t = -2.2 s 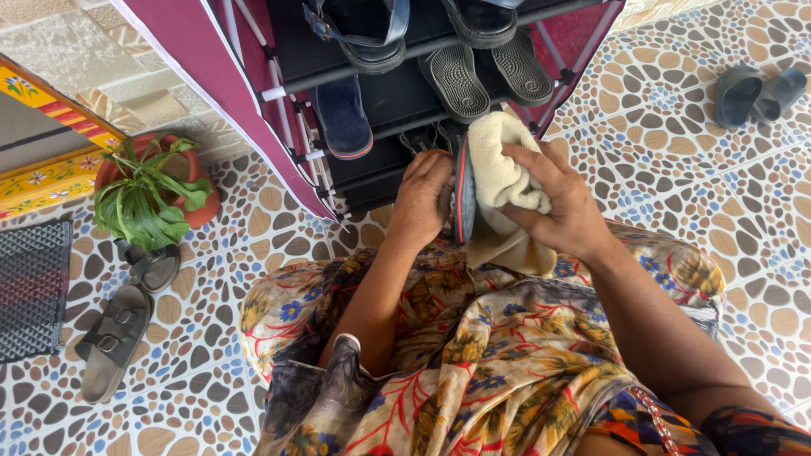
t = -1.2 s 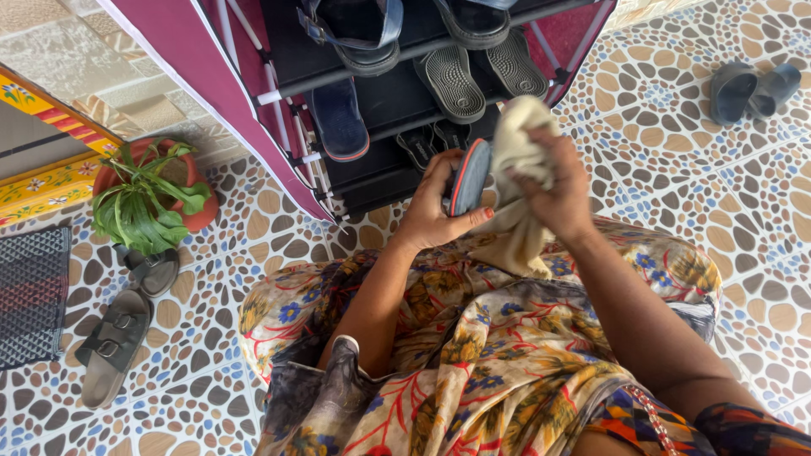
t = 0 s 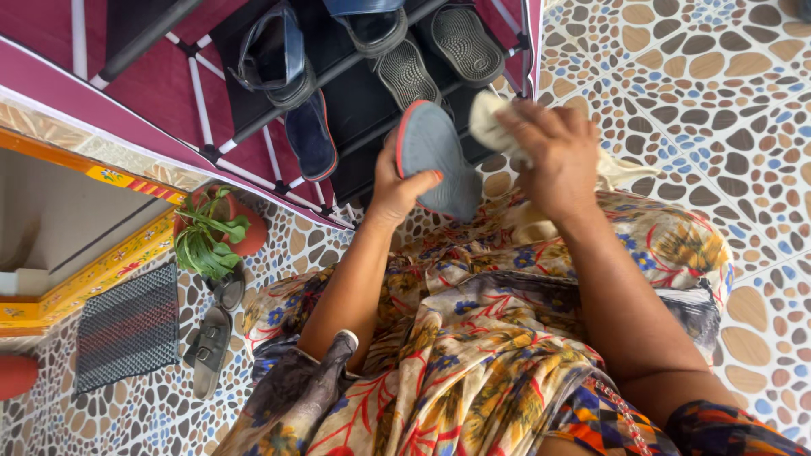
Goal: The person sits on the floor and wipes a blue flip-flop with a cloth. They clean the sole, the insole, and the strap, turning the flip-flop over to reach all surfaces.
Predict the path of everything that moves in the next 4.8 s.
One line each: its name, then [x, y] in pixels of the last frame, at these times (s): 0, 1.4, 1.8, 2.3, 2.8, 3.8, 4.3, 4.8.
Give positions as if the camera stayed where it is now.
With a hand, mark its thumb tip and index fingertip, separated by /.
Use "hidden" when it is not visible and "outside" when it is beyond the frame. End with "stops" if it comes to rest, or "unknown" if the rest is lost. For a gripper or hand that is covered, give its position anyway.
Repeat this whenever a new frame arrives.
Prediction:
blue flip-flop with red trim: [438, 160] [433, 159] [433, 147] [443, 161] [453, 137] [454, 128] stops
cream cloth: [504, 133] [519, 170] [522, 121] [491, 207] [490, 200] stops
left hand: [435, 175]/[428, 119] [402, 175]/[415, 108] [423, 175]/[441, 114] [443, 147]/[456, 104] [465, 143]/[431, 67] [456, 150]/[430, 79] [462, 147]/[429, 80] [462, 145]/[428, 85]
right hand: [525, 157]/[500, 105] [519, 143]/[529, 85] [523, 141]/[510, 118] [481, 156]/[475, 151] [480, 151]/[483, 143] stops

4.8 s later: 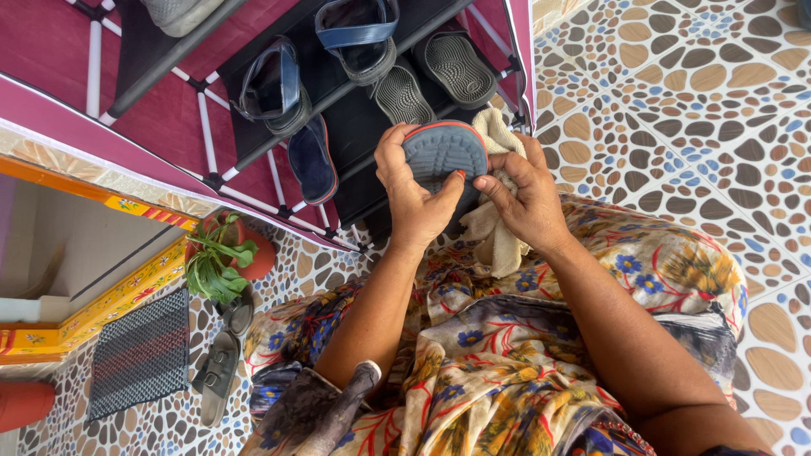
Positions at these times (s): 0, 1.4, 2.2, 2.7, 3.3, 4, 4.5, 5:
blue flip-flop with red trim: [447, 162] [454, 168] [423, 136] [526, 103] [530, 107] [531, 103] [532, 103] [544, 108]
cream cloth: [494, 222] [500, 231] [524, 234] [496, 227] stops
left hand: [458, 176]/[413, 125] [471, 169]/[413, 118] [387, 153]/[370, 150] [441, 161]/[429, 133] [445, 168]/[435, 139] [435, 164]/[417, 142] [427, 155]/[405, 130] [424, 155]/[406, 138]
right hand: [475, 185]/[483, 170] [482, 177]/[484, 166] [501, 198]/[492, 191] [505, 172]/[502, 156] [509, 173]/[503, 160] [515, 166]/[507, 161] [510, 172]/[502, 159] [506, 178]/[501, 163]

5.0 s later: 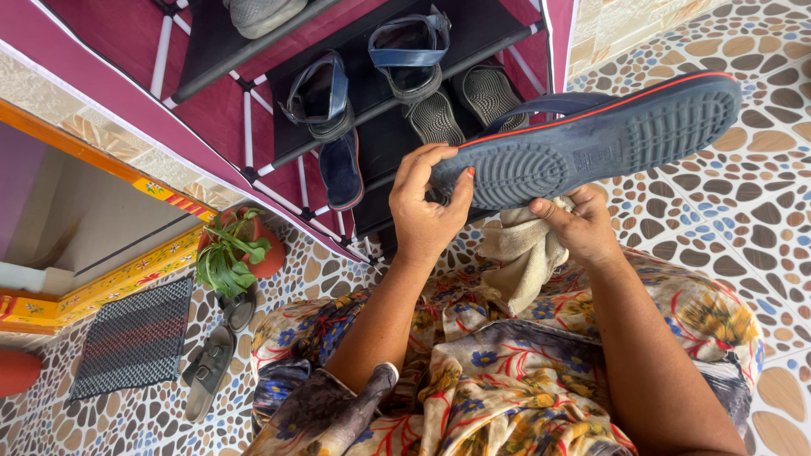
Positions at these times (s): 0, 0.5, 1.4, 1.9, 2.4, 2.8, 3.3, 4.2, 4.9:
blue flip-flop with red trim: [585, 142] [588, 146] [571, 164] [581, 153] [577, 138] [575, 141] [573, 140] [574, 149] [549, 140]
cream cloth: [522, 251] [524, 251] [521, 255] [521, 251] [519, 251] [523, 255] [530, 255] [535, 257] [550, 271]
left hand: [468, 169]/[455, 150] [462, 172]/[450, 150] [450, 182]/[433, 160] [447, 177]/[441, 151] [462, 165]/[447, 139] [466, 170]/[454, 145] [516, 191]/[516, 170] [530, 196]/[518, 184] [517, 197]/[513, 192]
right hand: [535, 203]/[532, 188] [532, 206]/[530, 191] [513, 213]/[517, 198] [523, 206]/[525, 189] [544, 196]/[537, 183] [547, 198]/[539, 187] [530, 205]/[528, 187] [523, 211]/[524, 192] [514, 225]/[516, 198]

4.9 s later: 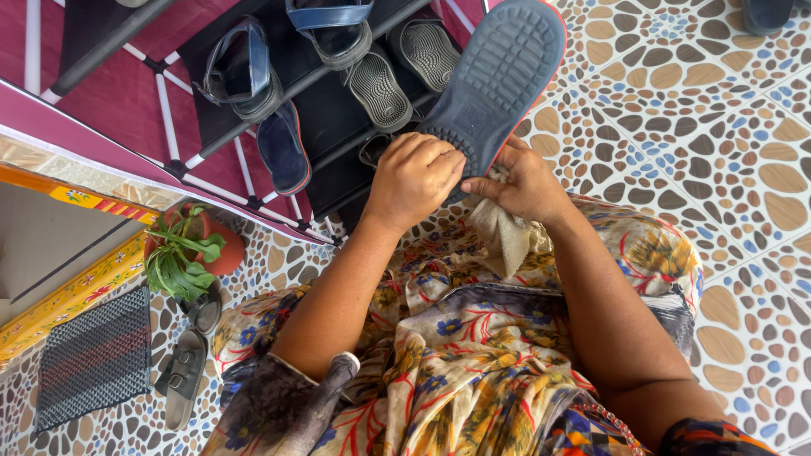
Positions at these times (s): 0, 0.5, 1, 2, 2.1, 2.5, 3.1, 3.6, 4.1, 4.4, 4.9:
blue flip-flop with red trim: [488, 95] [496, 96] [489, 97] [490, 100] [490, 101] [450, 122] [454, 114] [449, 107] [457, 108] [432, 110] [423, 114]
cream cloth: [507, 232] [504, 233] [508, 235] [515, 232] [512, 231] [529, 124] [472, 136] [511, 126] [476, 139] [499, 165] [500, 175]
left hand: [462, 160]/[457, 156] [456, 153]/[457, 142] [463, 162]/[461, 154] [432, 135]/[418, 120] [437, 152]/[418, 130] [439, 171]/[423, 145] [443, 175]/[429, 136] [438, 174]/[419, 135] [438, 177]/[421, 138] [425, 169]/[410, 135] [416, 162]/[409, 146]
right hand: [465, 190]/[465, 161] [469, 186]/[466, 162] [468, 193]/[466, 160] [484, 187]/[476, 166] [484, 184]/[477, 164] [519, 135]/[545, 96] [481, 155]/[458, 127] [505, 146]/[495, 105] [477, 170]/[469, 124] [504, 140]/[514, 94] [478, 178]/[487, 125]

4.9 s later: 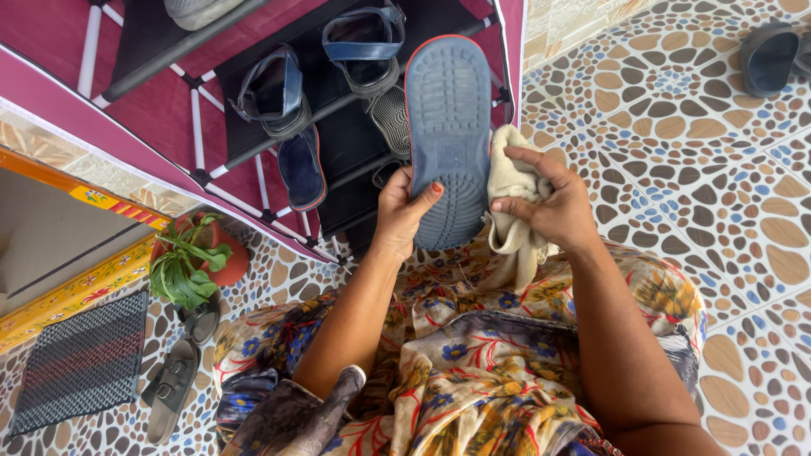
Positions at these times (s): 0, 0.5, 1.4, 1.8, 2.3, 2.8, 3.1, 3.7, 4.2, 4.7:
blue flip-flop with red trim: [449, 142] [447, 134] [469, 152] [471, 159] [480, 161] [447, 128] [442, 131] [378, 134] [363, 128] [409, 111]
cream cloth: [517, 203] [504, 162] [526, 148] [555, 154] [566, 169] [515, 190] [505, 177] [515, 168] [490, 188] [496, 173]
left hand: [438, 184]/[432, 170] [437, 181]/[428, 169] [458, 199]/[435, 180] [449, 194]/[432, 175] [451, 195]/[432, 178] [439, 181]/[426, 163] [433, 178]/[423, 165] [378, 166]/[387, 153] [385, 166]/[372, 143] [445, 196]/[402, 145]
right hand: [496, 204]/[508, 156] [516, 191]/[492, 167] [531, 174]/[519, 144] [545, 172]/[547, 132] [557, 165]/[579, 121] [513, 193]/[509, 152] [506, 201]/[495, 163] [507, 195]/[499, 153] [484, 209]/[479, 167] [489, 200]/[484, 158]

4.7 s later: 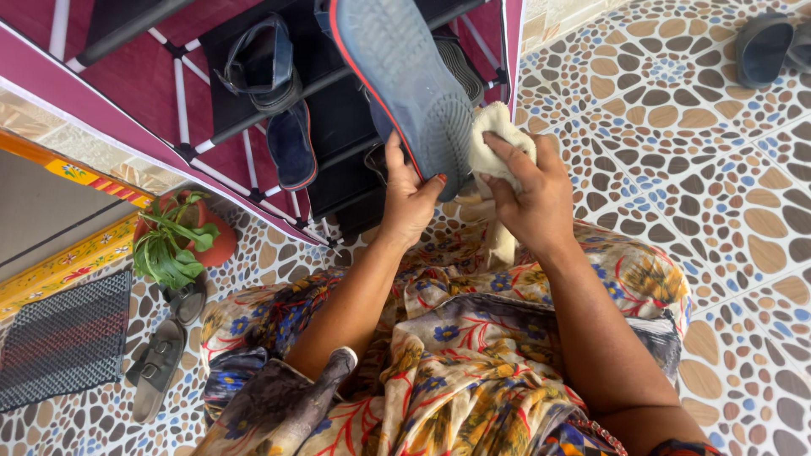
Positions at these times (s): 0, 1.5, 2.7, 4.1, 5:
blue flip-flop with red trim: [408, 89] [396, 113] [418, 127] [381, 114] [393, 124]
cream cloth: [497, 155] [474, 205] [444, 188] [470, 226] [450, 188]
left hand: [441, 178]/[399, 124] [371, 156]/[329, 147] [396, 174]/[452, 168] [377, 168]/[393, 131] [367, 166]/[404, 136]
right hand: [488, 183]/[485, 139] [479, 215]/[464, 207] [454, 220]/[435, 191] [465, 224]/[450, 189] [458, 221]/[430, 188]

